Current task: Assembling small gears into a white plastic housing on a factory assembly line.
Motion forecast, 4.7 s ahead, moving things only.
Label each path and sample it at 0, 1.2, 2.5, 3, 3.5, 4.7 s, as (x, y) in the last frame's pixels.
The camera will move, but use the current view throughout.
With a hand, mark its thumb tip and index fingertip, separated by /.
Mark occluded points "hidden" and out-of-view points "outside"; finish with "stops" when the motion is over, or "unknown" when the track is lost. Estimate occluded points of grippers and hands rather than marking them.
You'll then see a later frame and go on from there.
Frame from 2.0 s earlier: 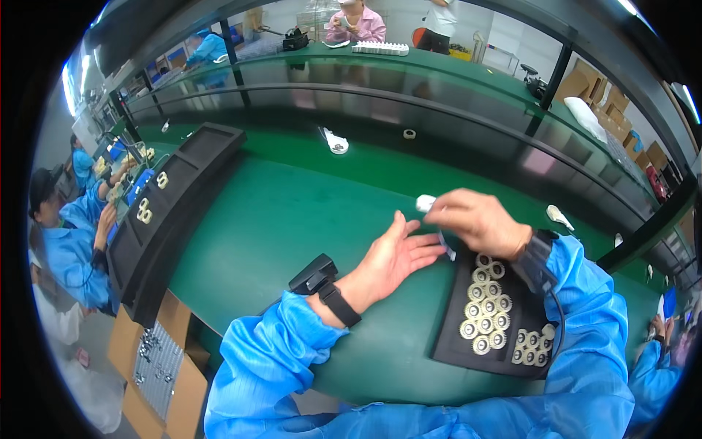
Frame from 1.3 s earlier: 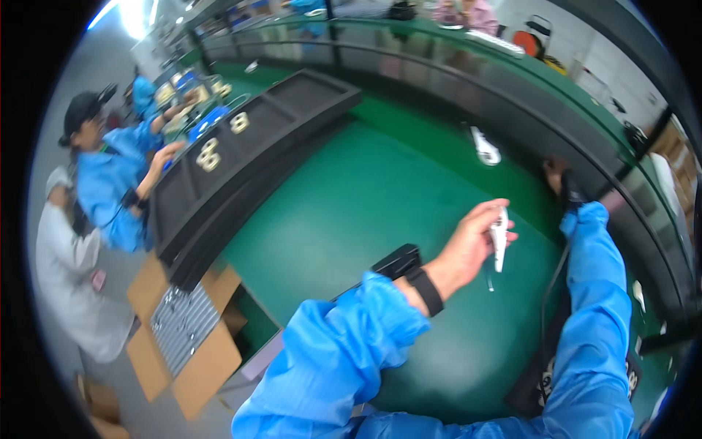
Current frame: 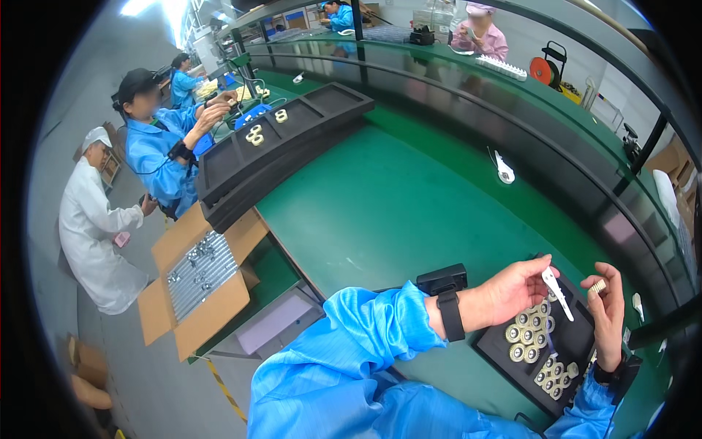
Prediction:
white plastic housing with wire: (554, 288) (551, 309) (507, 254) (570, 225) hidden (586, 217)
white plastic housing with wire: (503, 169) (503, 169) (503, 169) (503, 169) (541, 188) (383, 180)
small cream gear: (598, 286) (578, 299) hidden hidden hidden hidden
left hand: (547, 253)/(556, 274) (539, 286)/(551, 291) (509, 267)/(518, 260) (475, 233)/(493, 245) (466, 224)/(487, 245) (465, 205)/(489, 230)
right hand: (592, 290)/(595, 267) (562, 321)/(569, 292) (514, 290)/(536, 254) (582, 235)/(577, 243) (545, 219)/(551, 211) (491, 275)/(498, 254)

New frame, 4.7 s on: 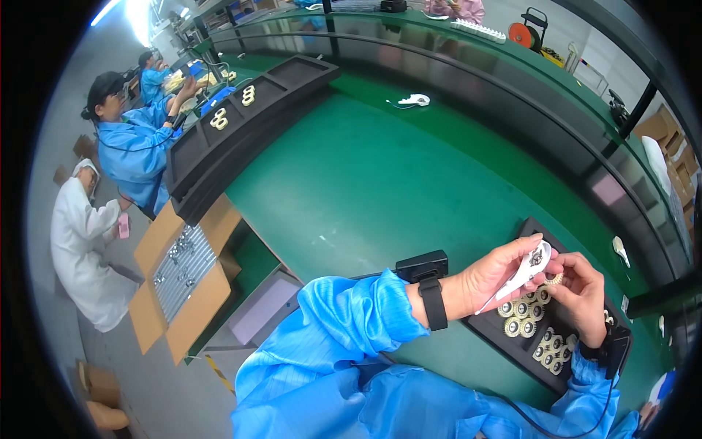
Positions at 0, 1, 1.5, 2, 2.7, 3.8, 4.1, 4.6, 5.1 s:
white plastic housing with wire: (529, 267) (568, 270) (555, 279) (535, 241) hidden (601, 220) stops
white plastic housing with wire: (416, 100) (416, 100) (416, 100) (416, 100) (466, 118) (480, 209) (466, 199) (499, 232) (487, 248)
small cream gear: (518, 245) (518, 245) (518, 245) (518, 245) (518, 245) (518, 245) (503, 241) (506, 266) (491, 272)
left hand: (535, 230)/(554, 253) (536, 256)/(547, 253) (535, 269)/(545, 264) (523, 244)/(528, 224) (480, 223)/(487, 213) (461, 186)/(480, 205) (455, 184)/(475, 206) (464, 213)/(504, 233) (474, 242)/(494, 247)
right hand: (547, 289)/(551, 267) (548, 288)/(553, 262) (538, 289)/(550, 270) (524, 279)/(522, 251) (483, 154)/(471, 124) (517, 251)/(506, 222) (507, 245)/(503, 219) (514, 271)/(515, 234) (497, 279)/(503, 247)

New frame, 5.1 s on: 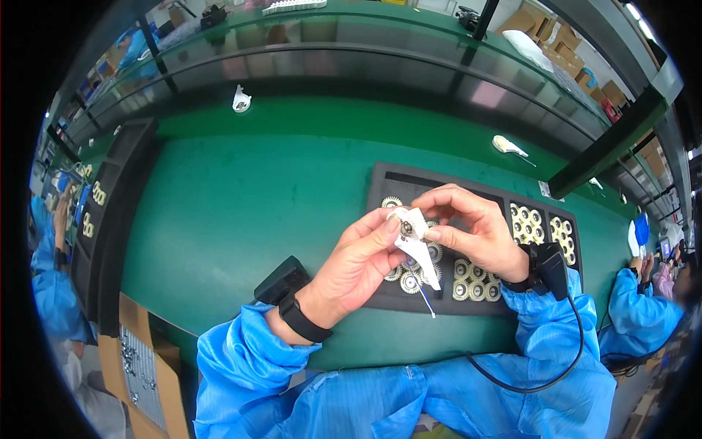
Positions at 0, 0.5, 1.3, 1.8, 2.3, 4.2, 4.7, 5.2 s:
white plastic housing with wire: (415, 241) (327, 249) (221, 218) (361, 116) (512, 155) stops
white plastic housing with wire: (241, 100) (241, 100) (241, 100) (241, 100) (253, 97) (265, 235) (268, 257) (282, 260)
small cream gear: (442, 228) (442, 228) (442, 228) (442, 228) hidden (386, 242) (363, 238) (357, 241)
left hand: (391, 217)/(411, 210) (372, 218)/(394, 212) (317, 210)/(330, 185) (296, 201)/(306, 187) (301, 202)/(308, 191) (317, 225)/(348, 205) (333, 237)/(354, 225) (342, 249)/(360, 223)
right hand: (429, 237)/(419, 207) (401, 242)/(392, 212) (354, 233)/(356, 182) (407, 117)/(404, 125) (280, 115)/(301, 92) (393, 255)/(380, 229) (365, 253)/(356, 223) (362, 259)/(349, 227)

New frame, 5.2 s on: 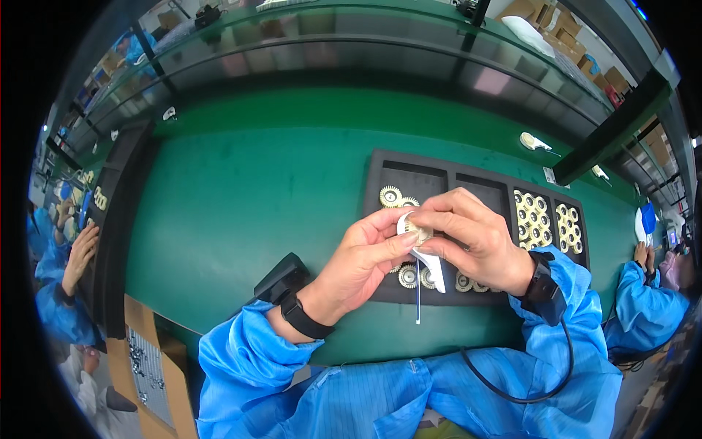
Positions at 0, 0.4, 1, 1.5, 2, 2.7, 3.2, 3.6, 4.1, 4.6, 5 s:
white plastic housing with wire: (422, 250) (421, 219) (398, 212) (426, 101) (542, 105) stops
white plastic housing with wire: (169, 113) (169, 113) (169, 113) (169, 113) (169, 113) (169, 113) (169, 113) (169, 113) (169, 113) (290, 68) (416, 128)
small cream gear: (408, 204) (408, 204) (408, 204) (408, 204) (408, 204) (407, 219) (412, 221) (403, 233) (429, 201) (440, 178) (455, 174)
left hand: (412, 237)/(422, 210) (400, 229)/(406, 192) (395, 224)/(397, 193) (369, 207)/(374, 193) (358, 197)/(362, 186) (401, 228)/(397, 195) (403, 235)/(402, 206) (400, 239)/(405, 221) (256, 115)/(234, 94) (278, 106)/(269, 89) (372, 171)/(372, 129)
right hand: (429, 246)/(420, 214) (429, 238)/(424, 198) (421, 236)/(409, 204) (442, 107)/(437, 103) (427, 205)/(409, 187) (416, 214)/(405, 218) (425, 203)/(410, 222) (419, 223)/(403, 215) (427, 216)/(422, 190) (441, 189)/(425, 162) (467, 182)/(447, 151)

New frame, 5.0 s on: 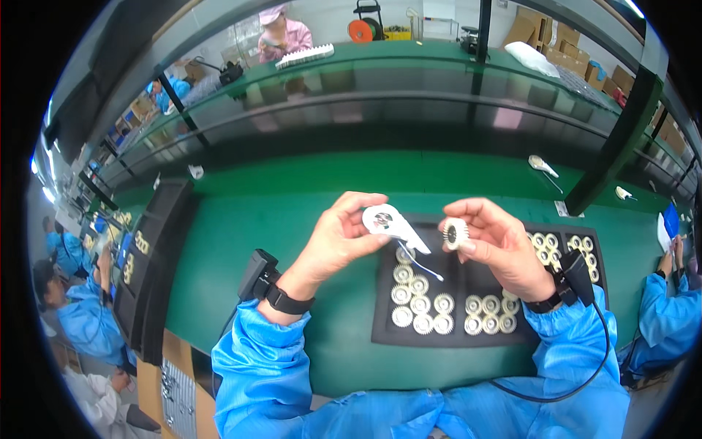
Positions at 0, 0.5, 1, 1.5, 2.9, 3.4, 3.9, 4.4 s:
white plastic housing with wire: (389, 224) (417, 278) (413, 279) (420, 288) (550, 192) stops
small cream gear: (454, 234) (441, 263) (435, 261) (430, 275) hidden hidden hidden hidden
small cream gear: (405, 255) (405, 255) (405, 255) (405, 255) (405, 255) (407, 258) (422, 282) (429, 276)
left hand: (386, 236)/(384, 197) (404, 261)/(428, 245) (404, 267)/(422, 252) (415, 278)/(426, 263) (394, 269)/(388, 244) (400, 269)/(388, 247) (419, 282)/(420, 267) (301, 171)/(273, 168)
right hand: (463, 241)/(447, 213) (460, 265)/(432, 251) (445, 272)/(432, 244) (437, 289)/(428, 264) (433, 259)/(419, 243) (411, 267)/(404, 250) (428, 294)/(420, 270) (434, 290)/(428, 267)

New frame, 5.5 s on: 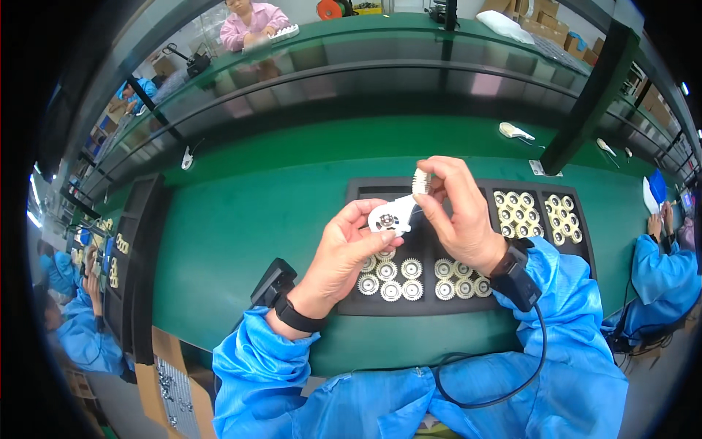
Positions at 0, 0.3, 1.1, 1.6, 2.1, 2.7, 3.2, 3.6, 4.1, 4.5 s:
white plastic housing with wire: (392, 216) (383, 231) (337, 264) (329, 273) (329, 257) (337, 275) (329, 242) (351, 195) (396, 133) (396, 133)
white plastic housing with wire: (186, 160) (186, 160) (186, 160) (186, 160) (186, 160) (186, 160) (186, 160) (186, 160) (186, 160) (283, 135)
small cream gear: (421, 182) (413, 202) (397, 239) (395, 255) (392, 239) (392, 252) hidden hidden hidden hidden
left hand: (390, 231)/(389, 204) (373, 230)/(375, 199) (402, 265)/(381, 229) (403, 274)/(388, 244) (390, 258)/(381, 226) (376, 256)/(392, 217) (342, 228)/(368, 197) (346, 224)/(351, 193) (319, 206)/(320, 195) (296, 145)/(275, 148)
right hand: (422, 196)/(424, 166) (419, 218)/(407, 186) (411, 250)/(397, 226) (412, 262)/(394, 239) (402, 254)/(390, 226) (408, 264)/(393, 235) (410, 251)/(404, 184) (400, 198)/(387, 175) (402, 172)/(393, 157) (412, 278)/(403, 262)

